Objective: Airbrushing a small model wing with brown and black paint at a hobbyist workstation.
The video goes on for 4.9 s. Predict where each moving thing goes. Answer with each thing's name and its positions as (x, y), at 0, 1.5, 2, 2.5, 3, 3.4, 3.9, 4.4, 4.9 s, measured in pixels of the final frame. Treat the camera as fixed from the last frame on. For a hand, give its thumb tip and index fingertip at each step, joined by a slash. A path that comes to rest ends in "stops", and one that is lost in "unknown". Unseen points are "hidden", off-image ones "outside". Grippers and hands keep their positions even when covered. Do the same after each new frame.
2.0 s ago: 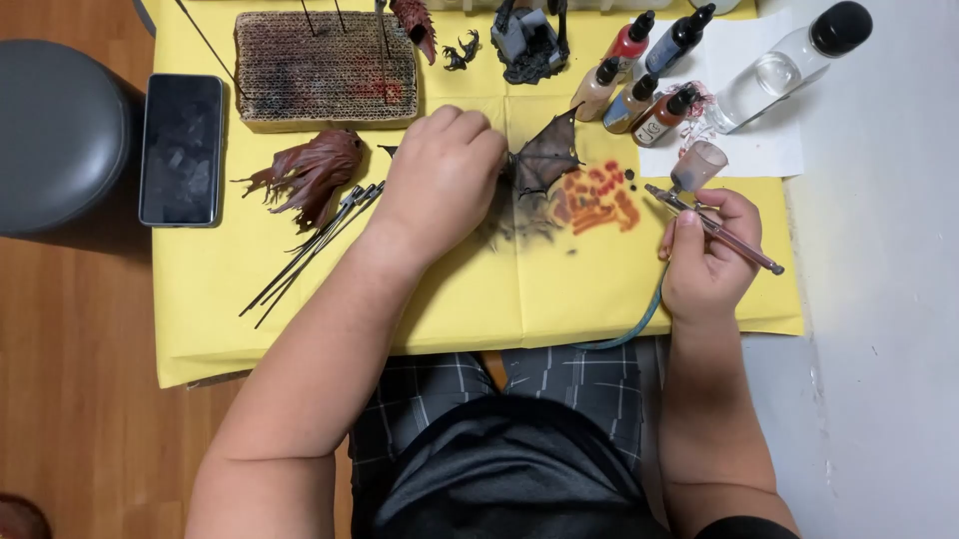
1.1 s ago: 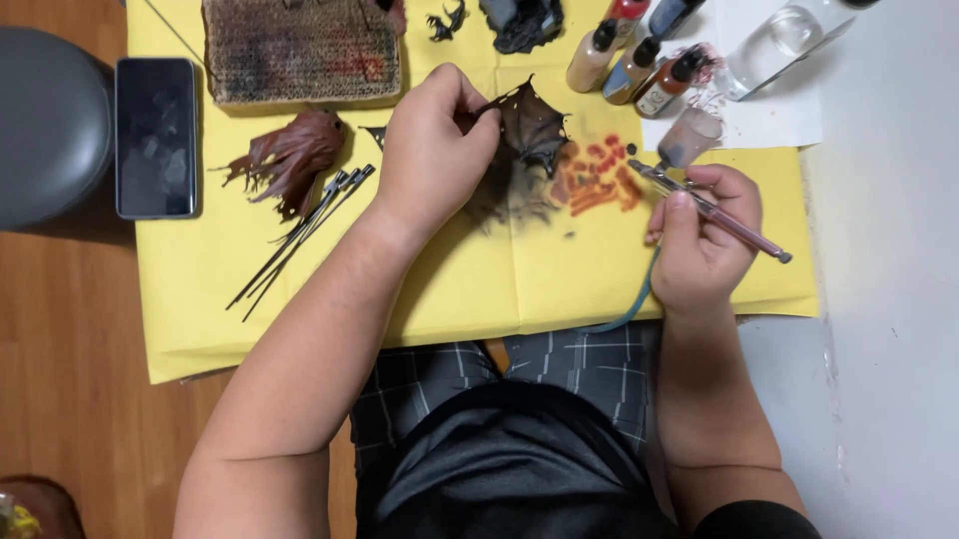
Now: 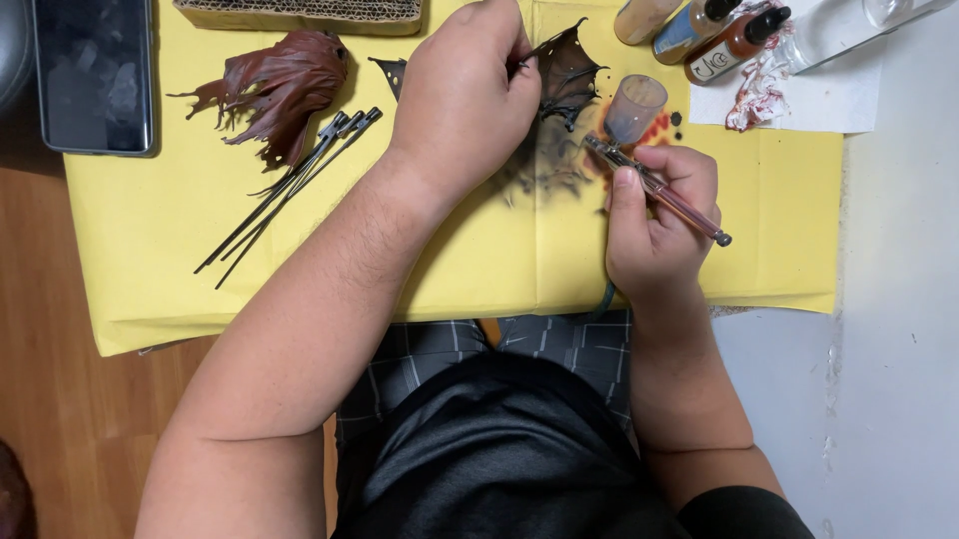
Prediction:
dark bat-like model wing: (563, 75) (565, 72) (563, 77) (544, 91) (545, 101) (546, 103) (546, 103) (543, 106) (549, 42)
airbrush with paint cup and hose: (653, 186) (665, 186) (663, 187) (655, 192) (631, 191) (625, 191) (631, 190) (686, 193) (721, 183)
left hand: (518, 66)/(512, 63) (519, 61)/(509, 61) (517, 61)/(509, 64) (521, 67)/(517, 53) (521, 71)/(518, 56) (521, 72)/(525, 53) (522, 73)/(526, 49) (516, 63)/(516, 61) (524, 95)/(522, 72)
right hand: (631, 172)/(644, 161) (641, 172)/(652, 150) (639, 173)/(652, 162) (628, 176)/(639, 156) (609, 176)/(622, 156) (602, 178)/(619, 160) (606, 174)/(621, 161) (669, 179)/(682, 160) (704, 167)/(715, 152)

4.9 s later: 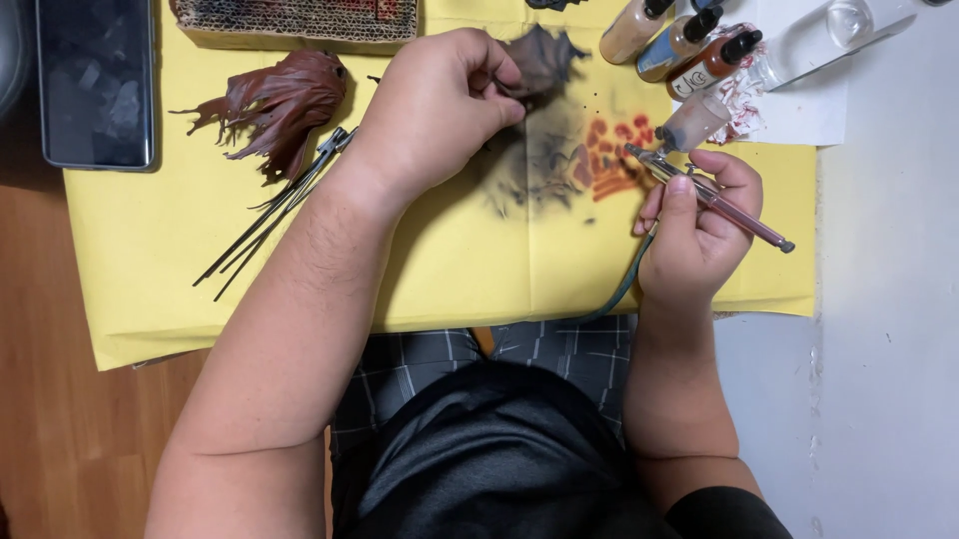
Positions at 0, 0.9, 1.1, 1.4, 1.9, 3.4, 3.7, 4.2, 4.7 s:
dark bat-like model wing: (536, 63) (547, 109) (548, 125) stops
airbrush with paint cup and hose: (701, 193) (692, 218) (676, 206) (651, 201) (650, 202) (645, 200) (643, 199) (648, 196) (660, 195)
left hand: (514, 111)/(512, 91) (522, 93)/(525, 100) (525, 100)/(520, 110) (532, 103)/(526, 114) (534, 104)/(530, 116) (533, 106)/(515, 119) (534, 106)/(513, 119) (535, 108)/(514, 121) (542, 126)/(540, 136)
right hand: (685, 179)/(694, 164) (670, 204)/(688, 182) (653, 190)/(672, 165) (631, 187)/(649, 163) (629, 189)/(649, 172) (625, 186)/(645, 173) (623, 187)/(645, 171) (627, 182)/(647, 168) (642, 184)/(662, 157)

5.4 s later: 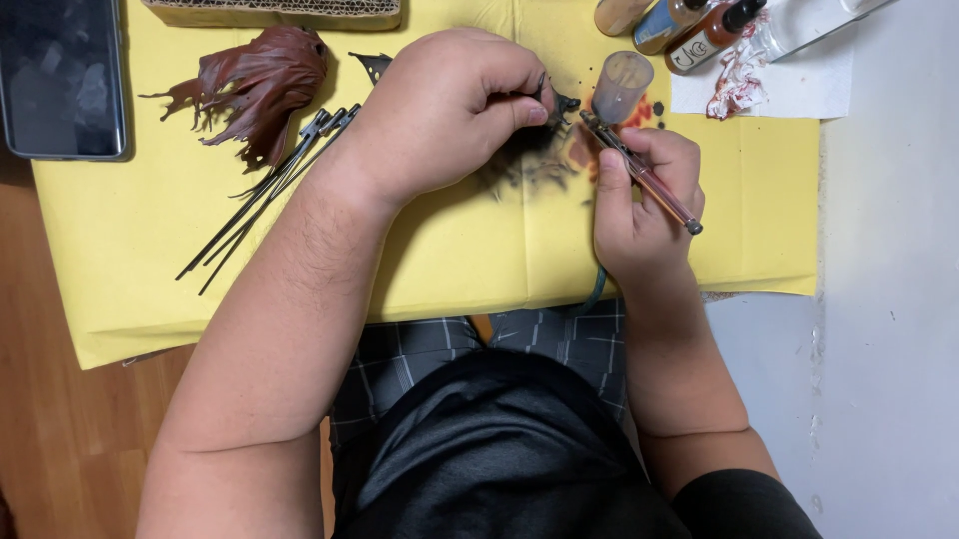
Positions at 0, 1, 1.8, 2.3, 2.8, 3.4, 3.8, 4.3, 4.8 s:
dark bat-like model wing: (553, 106) (550, 103) (556, 87) (554, 89) (554, 92) (554, 81) (554, 83) (554, 85) (555, 94)
airbrush with paint cup and hose: (637, 169) (646, 167) (658, 167) (651, 165) (661, 172) (632, 174) (635, 173) (645, 170) (666, 169)
left hand: (542, 110)/(534, 116) (539, 106)/(531, 115) (509, 137)/(516, 145) (508, 138)/(517, 146) (510, 136)/(516, 134) (536, 135)/(516, 125) (535, 136)/(510, 125) (533, 137)/(520, 127) (526, 144)/(514, 128)
right hand: (616, 156)/(634, 136) (622, 154)/(642, 136) (636, 151)/(650, 128) (627, 150)/(645, 132) (637, 159)/(650, 136) (609, 161)/(625, 141) (612, 159)/(628, 142) (623, 157)/(640, 136) (642, 153)/(662, 126)

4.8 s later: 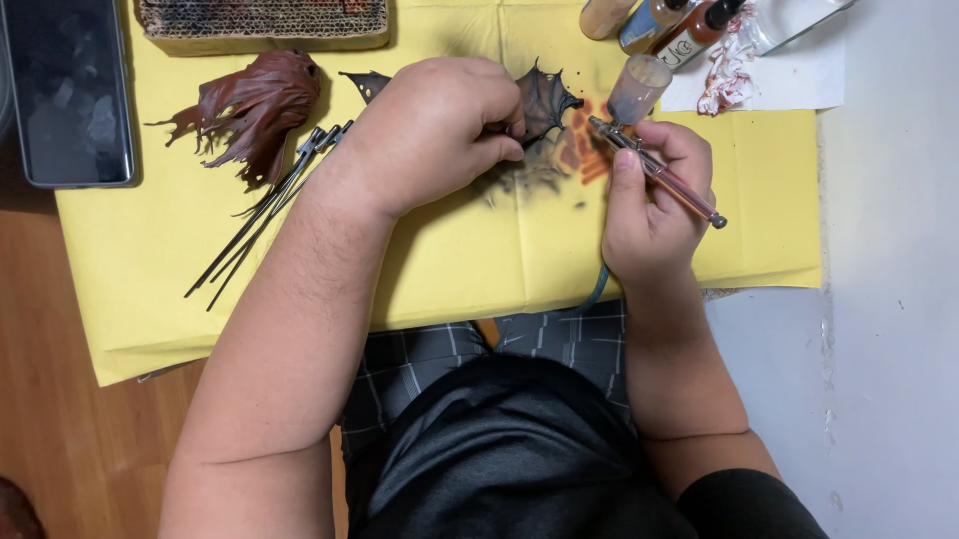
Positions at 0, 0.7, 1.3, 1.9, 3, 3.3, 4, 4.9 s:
airbrush with paint cup and hose: (655, 169) (663, 170) (675, 165) (665, 165) (662, 185) (641, 187) (634, 184) (647, 170)
left hand: (516, 152)/(503, 137) (507, 142)/(510, 112) (490, 104)/(511, 101) (485, 103)/(514, 101) (538, 129)/(522, 128) (552, 124)/(539, 130) (548, 123)/(532, 134) (554, 131)/(533, 148)
right hand: (630, 155)/(648, 128) (637, 157)/(656, 131) (651, 148)/(667, 127) (644, 150)/(660, 126) (640, 170)/(657, 147) (620, 173)/(637, 148) (611, 170)/(629, 153) (624, 153)/(639, 135)

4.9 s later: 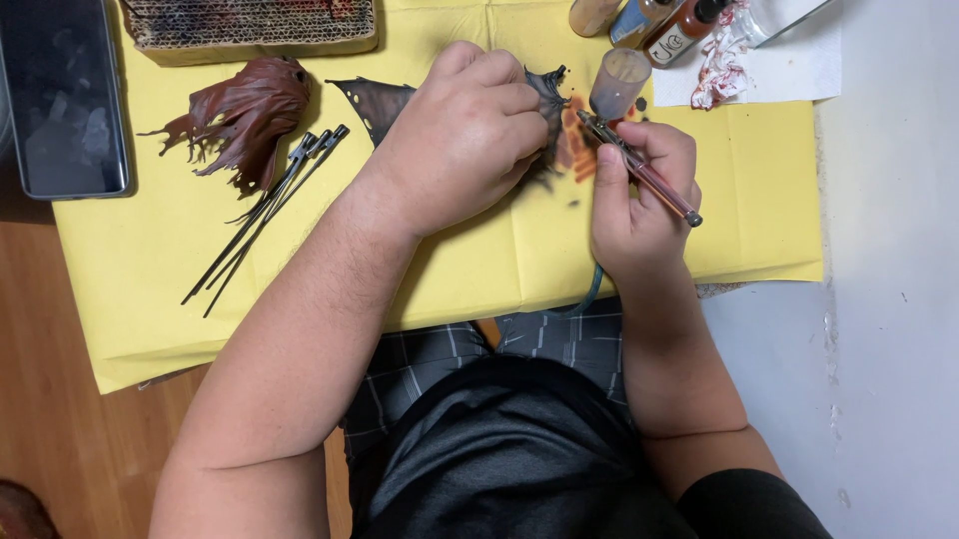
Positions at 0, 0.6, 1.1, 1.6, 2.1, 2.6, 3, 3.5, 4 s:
dark bat-like model wing: (545, 100) (546, 98) (524, 97) (523, 95) (522, 93) (526, 97) (516, 77) stops
airbrush with paint cup and hose: (637, 166) (651, 167) (660, 147) (651, 144) (646, 148) (670, 149) (676, 158) (641, 171) (625, 170)
left hand: (541, 130)/(520, 147) (536, 135)/(529, 122) (504, 109)/(500, 96) (505, 107)/(502, 97) (505, 109)/(502, 98) (518, 118)/(499, 102) (516, 91)/(515, 82) (535, 105)/(515, 102) (523, 109)/(510, 109)
right hand: (613, 150)/(628, 131) (628, 152)/(653, 118) (633, 133)/(646, 108) (627, 128)/(641, 107) (621, 136)/(637, 114) (650, 134)/(663, 110) (659, 144)/(672, 120) (618, 155)/(637, 129) (602, 156)/(619, 137)

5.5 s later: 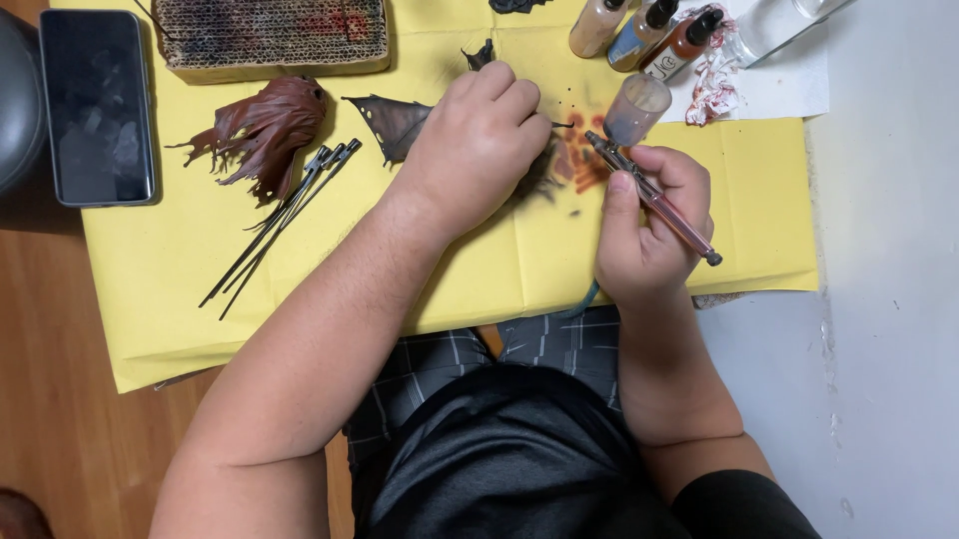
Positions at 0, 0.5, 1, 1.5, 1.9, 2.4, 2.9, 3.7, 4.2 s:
dark bat-like model wing: (498, 93) (500, 93) (516, 106) (516, 106) (516, 106) (523, 112) (534, 105) (549, 97) (553, 101)
airbrush with paint cup and hose: (649, 195) (652, 194) (680, 199) (680, 199) (680, 198) (680, 197) (662, 205) (626, 196) (627, 194)
left hand: (526, 125)/(516, 139) (530, 138)/(522, 145) (471, 74)/(474, 46) (444, 81)/(448, 85) (459, 80)/(462, 73) (480, 78)/(463, 60) (518, 68)/(502, 64) (523, 68)/(520, 71) (518, 74)/(527, 81)
right hand: (627, 175)/(644, 154) (631, 178)/(651, 157) (662, 184)/(677, 169) (658, 183)/(676, 167) (658, 182)/(676, 166) (657, 182)/(674, 167) (640, 190)/(658, 169) (607, 184)/(620, 166) (607, 181)/(621, 167)

